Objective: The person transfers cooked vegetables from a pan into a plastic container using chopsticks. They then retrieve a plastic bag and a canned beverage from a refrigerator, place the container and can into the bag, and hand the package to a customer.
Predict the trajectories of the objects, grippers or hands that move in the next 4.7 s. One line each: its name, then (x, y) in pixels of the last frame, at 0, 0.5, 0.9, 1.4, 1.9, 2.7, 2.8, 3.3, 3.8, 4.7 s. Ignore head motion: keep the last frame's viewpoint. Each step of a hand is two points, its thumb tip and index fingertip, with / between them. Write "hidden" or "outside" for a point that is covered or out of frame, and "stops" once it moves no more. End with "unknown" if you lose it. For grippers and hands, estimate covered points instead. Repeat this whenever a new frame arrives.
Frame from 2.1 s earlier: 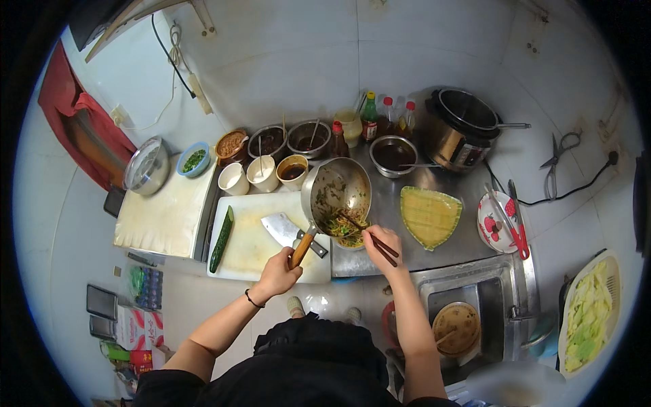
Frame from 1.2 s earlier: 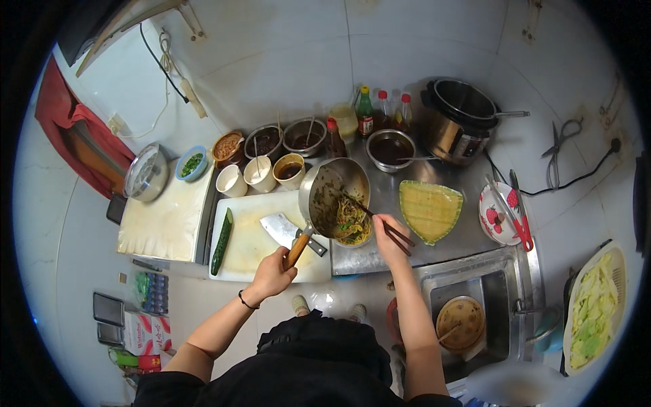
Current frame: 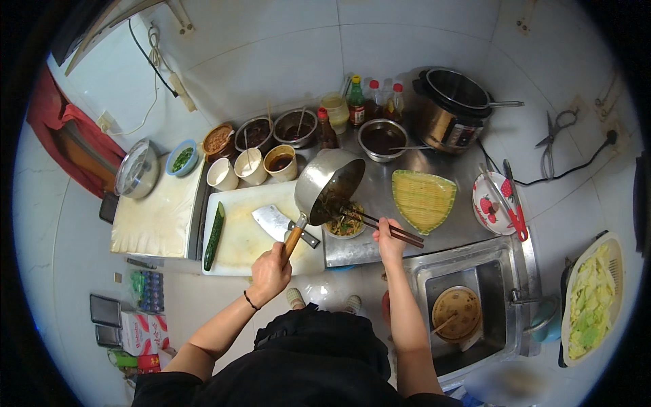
steel saucepan with wooden handle: (327, 189) (318, 184) (317, 180) (321, 186) (322, 189) (321, 190) (320, 189) (320, 189) (322, 192) (328, 189)
pair of long dark brown chopsticks: (382, 226) (388, 231) (382, 231) (348, 255) (327, 261) (329, 241) (343, 227) (316, 234) (348, 212) (339, 236)
right hand: (382, 218)/(377, 225) (386, 223)/(383, 231) (382, 224)/(382, 228) (340, 240)/(341, 239) (318, 243)/(320, 238) (327, 219)/(329, 215) (342, 221)/(344, 218) (314, 224)/(317, 220) (344, 206)/(349, 204) (338, 230)/(341, 225)

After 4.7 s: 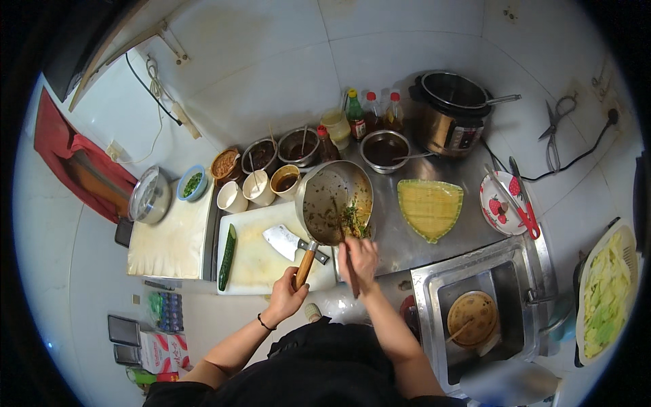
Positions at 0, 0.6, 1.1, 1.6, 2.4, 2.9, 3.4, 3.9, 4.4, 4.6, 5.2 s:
pair of long dark brown chopsticks: (346, 251) (330, 263) (354, 263) (358, 275) (357, 258) (347, 253) (355, 243) (369, 237) (373, 235) (379, 247) (375, 245)
left hand: (307, 286)/(299, 273) (305, 284)/(298, 272) (296, 279)/(291, 266) (293, 272)/(289, 259) (290, 271)/(284, 257) (293, 274)/(287, 261) stops
right hand: (344, 245)/(347, 240) (326, 256)/(329, 250) (348, 252)/(350, 249) (349, 266)/(350, 260) (350, 249)/(352, 244) (344, 246)/(347, 242) (351, 239)/(353, 236) (366, 233)/(367, 228) (368, 230)/(369, 224) (371, 241)/(373, 235) (367, 240)/(369, 236)

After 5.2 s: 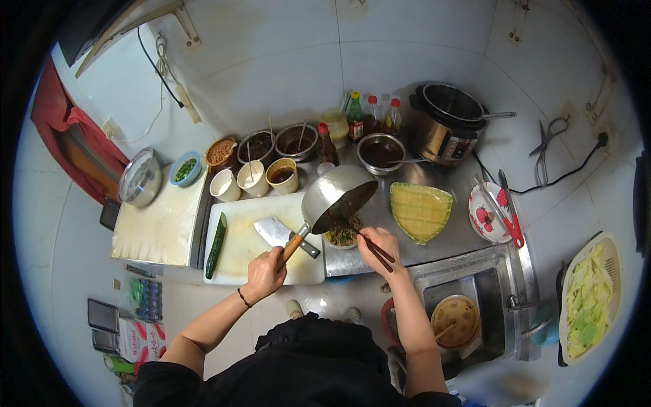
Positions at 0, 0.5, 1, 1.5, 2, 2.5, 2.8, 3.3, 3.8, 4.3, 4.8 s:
steel saucepan with wooden handle: (335, 198) (336, 198) (335, 197) (335, 197) (337, 196) (334, 196) (323, 188) (297, 189) (286, 187) (283, 191) (296, 188)
pair of long dark brown chopsticks: (367, 242) (360, 240) (370, 245) (370, 237) (360, 245) (371, 252) (383, 251) (371, 251) (354, 251) (347, 252) (370, 255)
left hand: (282, 266)/(281, 251) (283, 265)/(282, 251) (279, 262)/(279, 249) (278, 261)/(278, 250) (277, 261)/(278, 248) (276, 260)/(276, 249) (275, 261)/(273, 247) (269, 270)/(263, 256) (267, 273)/(260, 259) (266, 275)/(258, 261) (279, 274)/(272, 261)
right hand: (361, 237)/(363, 232) (352, 232)/(354, 229) (361, 238)/(363, 238) (365, 229)/(367, 226) (355, 239)/(357, 239) (363, 242)/(366, 240) (374, 243)/(377, 243) (361, 244)/(365, 243) (348, 249)/(351, 245) (343, 249)/(346, 244) (364, 249)/(367, 245)

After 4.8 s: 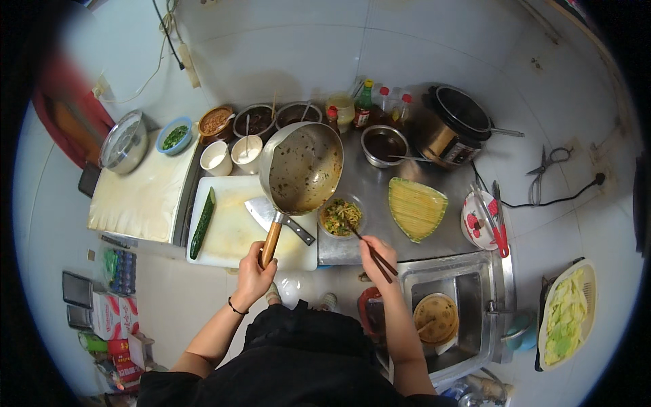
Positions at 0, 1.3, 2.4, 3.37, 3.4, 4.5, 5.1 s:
steel saucepan with wooden handle: (300, 172) (421, 193) stops
pair of long dark brown chopsticks: (368, 248) (443, 198) (283, 107) (296, 106) (297, 106) (289, 110) (292, 107)
left hand: (273, 261)/(266, 247) (345, 269)/(343, 264) (203, 248)/(205, 241) (196, 226)/(198, 220) stops
right hand: (362, 242)/(365, 238) (438, 193)/(441, 201) (275, 101)/(278, 108) (292, 99)/(294, 104) (293, 99)/(295, 104) (283, 104)/(284, 111) (291, 99)/(291, 106)

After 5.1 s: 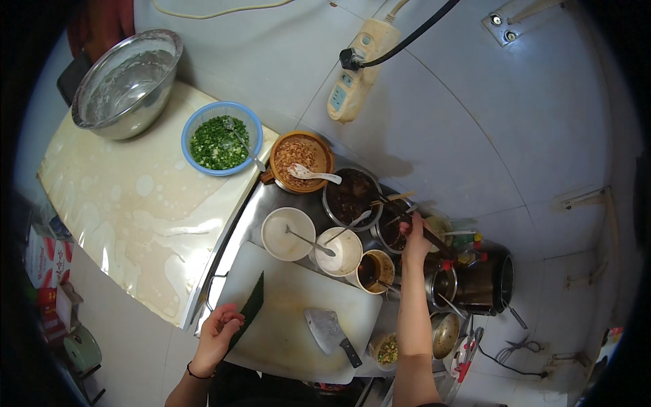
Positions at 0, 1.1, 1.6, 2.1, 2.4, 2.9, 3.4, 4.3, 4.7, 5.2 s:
pair of long dark brown chopsticks: (412, 222) (409, 226) (412, 228) (411, 230) (402, 222) (410, 220) (414, 217) (399, 208) (405, 218) (398, 216)
right hand: (418, 213)/(411, 217) (404, 212)/(398, 215) (415, 217)/(410, 220) (410, 216)/(404, 218) (399, 211)/(396, 213) (410, 209)/(405, 212) (424, 214)/(419, 216) (397, 195)/(391, 200) (398, 204)/(392, 208) (389, 200)/(383, 205)

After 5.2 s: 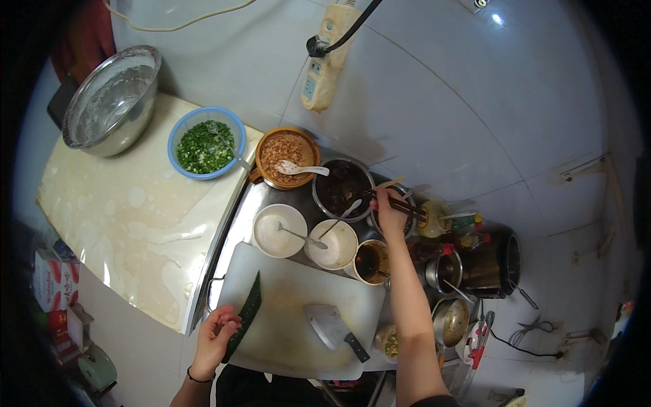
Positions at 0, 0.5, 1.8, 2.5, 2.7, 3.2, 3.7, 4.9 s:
pair of long dark brown chopsticks: (392, 202) (405, 209) (406, 217) (406, 205) (407, 210) (408, 208) (407, 217) (404, 211)
right hand: (381, 188)/(375, 193) (409, 199)/(405, 204) (398, 202)/(393, 209) (406, 191)/(400, 197) (402, 197)/(398, 201) (410, 197)/(404, 202) (399, 203)/(398, 204) (401, 198)/(397, 201)

